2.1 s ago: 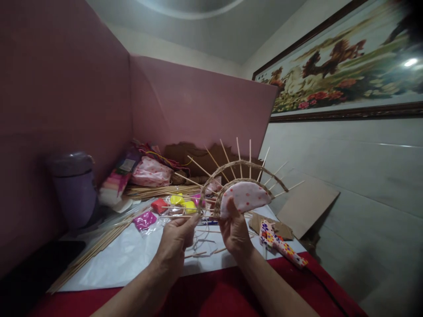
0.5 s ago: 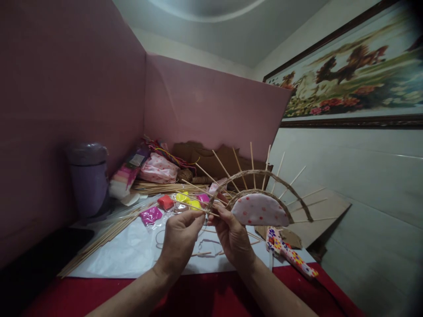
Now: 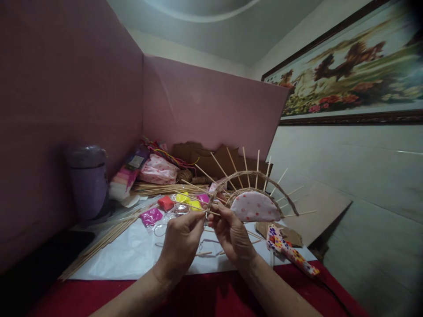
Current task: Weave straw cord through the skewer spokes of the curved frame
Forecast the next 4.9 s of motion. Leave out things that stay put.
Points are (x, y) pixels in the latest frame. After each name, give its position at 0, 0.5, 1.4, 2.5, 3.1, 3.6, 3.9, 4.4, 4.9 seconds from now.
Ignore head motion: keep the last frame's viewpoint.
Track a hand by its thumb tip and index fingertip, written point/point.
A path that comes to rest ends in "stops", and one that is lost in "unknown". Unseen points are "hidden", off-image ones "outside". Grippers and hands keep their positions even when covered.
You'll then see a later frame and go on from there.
semicircular skewer frame with polka-dot center: (254, 192) (246, 191) (260, 184) (269, 187) (300, 197) (297, 197) (271, 190) (253, 188) (250, 189)
thin straw cord: (206, 212) (208, 214) (203, 204) (208, 195) (204, 177) (234, 184) (233, 189) (212, 206) (204, 226)
left hand: (206, 220)/(212, 217) (203, 222)/(213, 219) (190, 204)/(191, 205) (183, 207)/(185, 215) (135, 183)/(140, 181) (141, 195)/(151, 185) (199, 195)/(201, 180) (210, 207)/(208, 205) (215, 212)/(211, 212)
right hand: (219, 206)/(214, 201) (219, 206)/(217, 203) (226, 199)/(224, 199) (254, 190)/(254, 186) (293, 188)/(293, 180) (281, 186)/(281, 181) (251, 190)/(251, 187) (229, 203)/(227, 199) (225, 209)/(219, 206)

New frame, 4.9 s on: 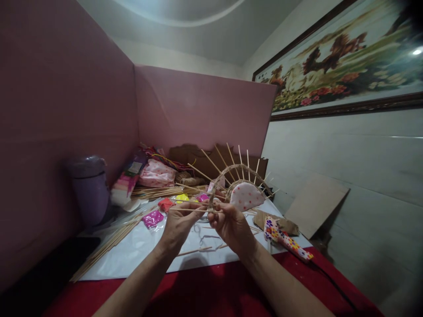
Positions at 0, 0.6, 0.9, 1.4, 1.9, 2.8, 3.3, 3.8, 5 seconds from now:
semicircular skewer frame with polka-dot center: (241, 184) (237, 184) (232, 185) (228, 188) (226, 190) (256, 194) (258, 203) (213, 176) (193, 247)
thin straw cord: (200, 222) (197, 230) (191, 228) (189, 229) (188, 228) (198, 203) hidden hidden (209, 209)
left hand: (209, 208)/(206, 209) (207, 208)/(206, 209) (201, 208)/(199, 210) (199, 207)/(198, 209) (197, 206)/(196, 209) (198, 204)/(192, 204) (209, 198)/(209, 203) (182, 155)/(180, 157) (207, 202)/(199, 212)
right hand: (219, 205)/(213, 203) (222, 206)/(220, 203) (219, 208)/(213, 206) (217, 210)/(208, 205) (217, 211)/(209, 205) (217, 203)/(217, 193) (210, 204)/(208, 196) (206, 221)/(203, 217) (212, 208)/(210, 213)

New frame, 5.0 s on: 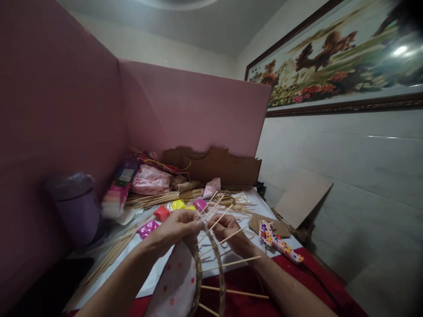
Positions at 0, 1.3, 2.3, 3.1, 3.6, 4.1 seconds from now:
semicircular skewer frame with polka-dot center: (194, 269) (197, 278) (198, 279) (199, 281) (197, 280) (192, 277)
thin straw cord: (208, 224) hidden (208, 226) (214, 223) (221, 211) (219, 218)
left hand: (207, 221)/(199, 230) (201, 217)/(197, 227) (202, 220)/(200, 230) (205, 229)/(205, 228) (204, 229)/(203, 225) (197, 223)/(198, 219)

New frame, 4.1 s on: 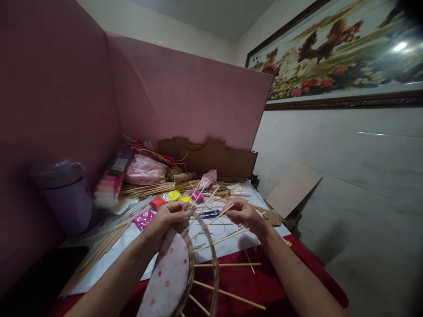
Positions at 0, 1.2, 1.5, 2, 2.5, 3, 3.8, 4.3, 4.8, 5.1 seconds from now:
thin straw cord: (215, 208) (211, 225) (215, 223) (221, 217) (220, 230) (215, 235) (213, 239) (212, 240) (213, 238) (214, 231)
left hand: (193, 212)/(194, 209) (191, 212)/(195, 208) (191, 211)/(194, 208) (193, 212)/(194, 210) (189, 209)/(193, 206) (189, 209)/(194, 206) (189, 208)/(192, 209) (189, 208)/(190, 210) (188, 207)/(192, 207) (185, 205)/(189, 205)
right hand: (226, 213)/(223, 215) (217, 232)/(212, 228) (226, 217)/(224, 222) (232, 215)/(230, 215) (233, 235)/(229, 238) (227, 242)/(218, 238) (226, 242)/(216, 240) (232, 228)/(215, 242) (235, 205)/(215, 241) (232, 210)/(211, 236)

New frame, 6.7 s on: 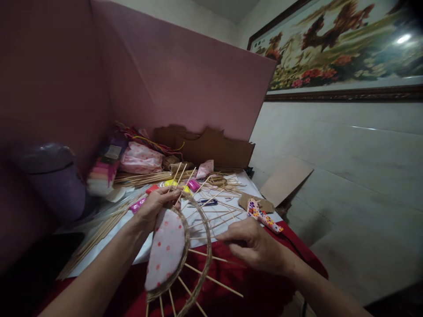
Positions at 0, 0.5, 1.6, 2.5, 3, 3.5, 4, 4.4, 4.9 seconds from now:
semicircular skewer frame with polka-dot center: (184, 245) (184, 246) (186, 246) (185, 258) (182, 257) (184, 258) (186, 257) (186, 257) (186, 253)
thin straw cord: (213, 233) (210, 229) (212, 228) (209, 238) (212, 232) (211, 236) (213, 235) (212, 235) (222, 228)
left hand: (182, 193)/(184, 191) (183, 193)/(184, 192) (180, 196)/(181, 193) (201, 237)/(198, 243) (197, 230)/(195, 235) (199, 228)/(196, 231) (202, 228)/(208, 226) (203, 229)/(208, 226) (200, 224)/(206, 221)
right hand: (230, 245)/(215, 248) (230, 243)/(211, 233) (223, 235)/(217, 235) (215, 248)/(215, 249) (217, 239)/(215, 242) (216, 242)/(212, 244) (221, 244)/(216, 245) (222, 243)/(216, 241) (241, 213)/(231, 234)

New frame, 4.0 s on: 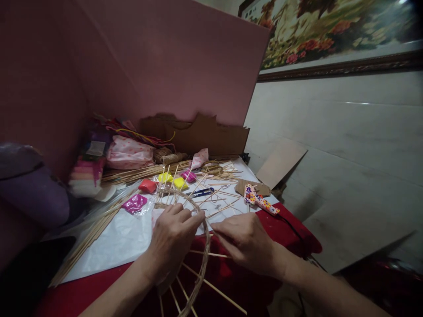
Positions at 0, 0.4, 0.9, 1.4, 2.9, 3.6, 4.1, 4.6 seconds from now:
semicircular skewer frame with polka-dot center: (184, 250) (183, 250) (183, 247) (181, 253) (180, 258) (180, 257) (183, 254) (182, 254)
thin straw cord: (210, 225) (208, 225) (219, 218) (216, 227) (208, 241) (214, 243) (211, 238) (209, 239)
left hand: (198, 220)/(204, 217) (199, 221)/(205, 216) (195, 216)/(202, 212) (193, 215)/(197, 215) (194, 222)/(200, 223) (204, 238)/(207, 238) (197, 226)/(206, 220) (195, 217)/(204, 213)
right hand: (218, 234)/(213, 235) (218, 233)/(213, 231) (237, 201)/(228, 223) (234, 230)/(240, 248) (218, 253)/(217, 261) (223, 255)/(219, 258) (225, 255)/(213, 254) (226, 254)/(212, 252)

